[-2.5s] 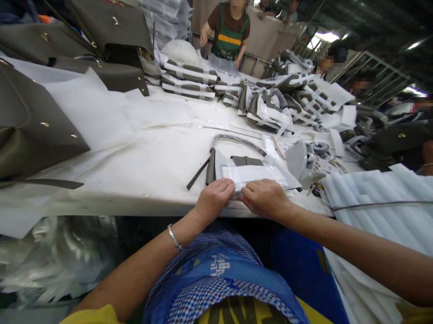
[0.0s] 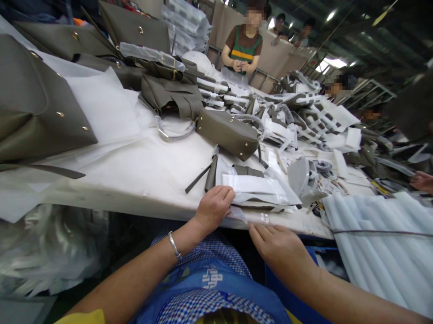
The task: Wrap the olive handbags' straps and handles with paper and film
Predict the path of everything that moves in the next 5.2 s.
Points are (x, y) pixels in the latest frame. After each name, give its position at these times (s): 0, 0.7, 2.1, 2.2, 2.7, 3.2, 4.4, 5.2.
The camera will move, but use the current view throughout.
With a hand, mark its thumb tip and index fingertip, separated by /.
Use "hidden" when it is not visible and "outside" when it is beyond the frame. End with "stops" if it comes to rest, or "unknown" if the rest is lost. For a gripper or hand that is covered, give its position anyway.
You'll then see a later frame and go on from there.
right hand: (263, 231)/(252, 229) (255, 210)/(250, 204) (246, 197)/(244, 200) (243, 194)/(241, 196) (237, 192)/(239, 192) (258, 200)/(252, 193) (251, 242)/(245, 242) (245, 208)/(240, 205)

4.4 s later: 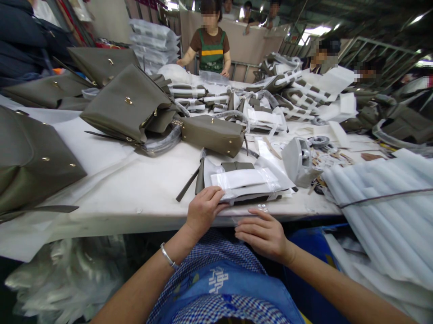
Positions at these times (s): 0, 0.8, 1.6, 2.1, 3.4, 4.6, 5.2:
left hand: (228, 205)/(226, 193) (229, 204)/(225, 194) (227, 208)/(226, 194) (230, 203)/(225, 195) (228, 204)/(225, 194) (227, 200)/(228, 185) (218, 207)/(227, 186)
right hand: (244, 236)/(237, 238) (233, 204)/(228, 202) (230, 199)/(226, 195) (231, 198)/(228, 198) (223, 179)/(226, 177) (228, 203)/(220, 178) (230, 204)/(221, 174)

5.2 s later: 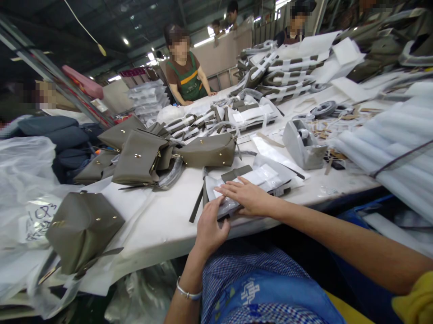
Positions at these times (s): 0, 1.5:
olive handbag wrapped in white paper and film: (242, 184) (238, 175)
left hand: (224, 220)/(225, 198) (230, 200)/(222, 179)
right hand: (237, 212)/(216, 189) (238, 189)/(226, 178)

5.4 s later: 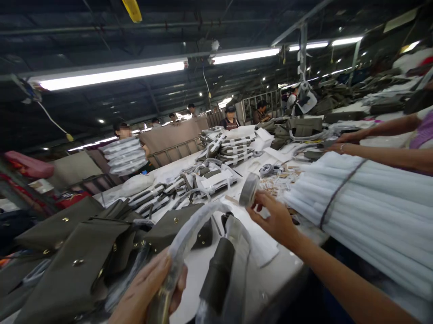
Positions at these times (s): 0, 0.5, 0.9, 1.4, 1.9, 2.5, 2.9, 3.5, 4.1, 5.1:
olive handbag wrapped in white paper and film: hidden outside outside (220, 282) (211, 271) (203, 272) (198, 300) (197, 318) (186, 321) (207, 308)
coiled strap wrapped in film: (249, 191) (204, 278) (196, 276) (186, 232) (184, 242) (183, 237) (189, 244) (187, 250) (184, 248) (189, 237)
tan and white paper strip: (232, 200) (232, 200) (232, 200) (232, 200) (232, 200) (228, 193) (209, 245) (207, 252) (178, 233) (199, 247)
right hand: (248, 207)/(247, 198) (221, 290)/(210, 283) (212, 286)/(200, 280) (261, 229)/(251, 224) (252, 205)/(250, 205) (233, 199)/(233, 200) (223, 254)/(223, 257) (201, 245)/(195, 249) (199, 239)/(193, 244) (207, 242)/(197, 245)

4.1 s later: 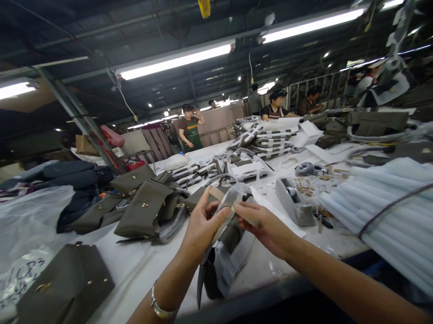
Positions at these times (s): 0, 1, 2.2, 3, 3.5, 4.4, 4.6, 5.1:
olive handbag wrapped in white paper and film: (227, 248) (242, 245) (242, 243) (240, 234) (240, 233) (231, 245) (231, 245) (235, 240)
coiled strap wrapped in film: (227, 207) (231, 201) (237, 204) (227, 199) (229, 198) (225, 201) stops
tan and white paper strip: (222, 197) (239, 209) (238, 214) (228, 206) (229, 207) (232, 210) (234, 213) (236, 214)
left hand: (231, 207)/(215, 187) (240, 219)/(235, 204) (231, 226)/(233, 208) (230, 211)/(217, 198) (230, 212)/(218, 200) (233, 219)/(228, 205) (233, 222)/(228, 207) (234, 224)/(232, 211)
right hand: (239, 203)/(232, 207) (245, 206)/(236, 209) (237, 218)/(237, 222) (298, 197)/(299, 203) (304, 216)/(306, 221) (236, 215)/(242, 228) (242, 220)/(242, 229) (238, 220)/(235, 220)

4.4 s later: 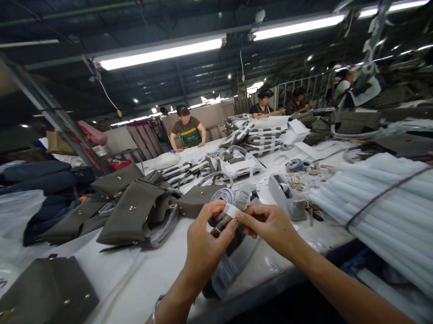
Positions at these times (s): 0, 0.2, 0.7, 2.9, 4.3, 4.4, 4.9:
coiled strap wrapped in film: (223, 201) (222, 201) (225, 203) hidden (233, 220) stops
hang tag with string: hidden hidden hidden (284, 167) (264, 268) (254, 269) (231, 269)
right hand: (235, 215)/(241, 228) (241, 220)/(242, 229) (237, 220)/(233, 220) (285, 145)/(282, 148) (251, 245)/(246, 249) (243, 246)/(237, 250) (224, 245)/(218, 242)

